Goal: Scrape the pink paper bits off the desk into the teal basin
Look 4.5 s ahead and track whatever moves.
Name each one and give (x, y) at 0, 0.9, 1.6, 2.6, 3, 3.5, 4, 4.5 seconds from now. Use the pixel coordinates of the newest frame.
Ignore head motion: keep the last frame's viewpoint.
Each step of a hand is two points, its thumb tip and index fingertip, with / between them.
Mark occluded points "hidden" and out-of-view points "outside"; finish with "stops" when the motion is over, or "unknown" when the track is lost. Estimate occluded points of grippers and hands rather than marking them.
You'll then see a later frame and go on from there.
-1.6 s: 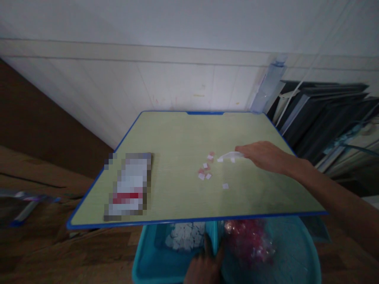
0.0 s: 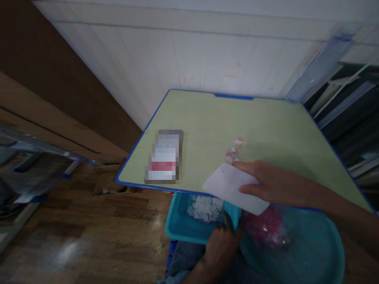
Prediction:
white plastic scraper: (236, 189) (263, 163) (243, 161) (266, 170) (268, 175) (265, 182) (250, 176) (255, 178)
small white paper bit: (229, 158) (229, 158) (229, 159) (245, 171) (248, 177) (244, 181) (224, 187) (224, 187)
right hand: (243, 185)/(231, 178) (292, 165)/(269, 166) (271, 161)/(254, 164) (299, 169)/(275, 170) (294, 176)/(273, 176) (284, 183)/(269, 184) (269, 177)/(254, 180) (280, 180)/(259, 181)

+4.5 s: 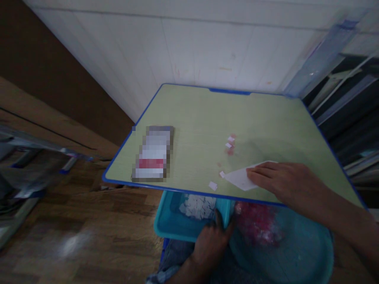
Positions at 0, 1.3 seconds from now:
white plastic scraper: (245, 177) (235, 197)
small white paper bit: (222, 174) (219, 184)
right hand: (270, 180)/(250, 180) (255, 201)/(240, 203)

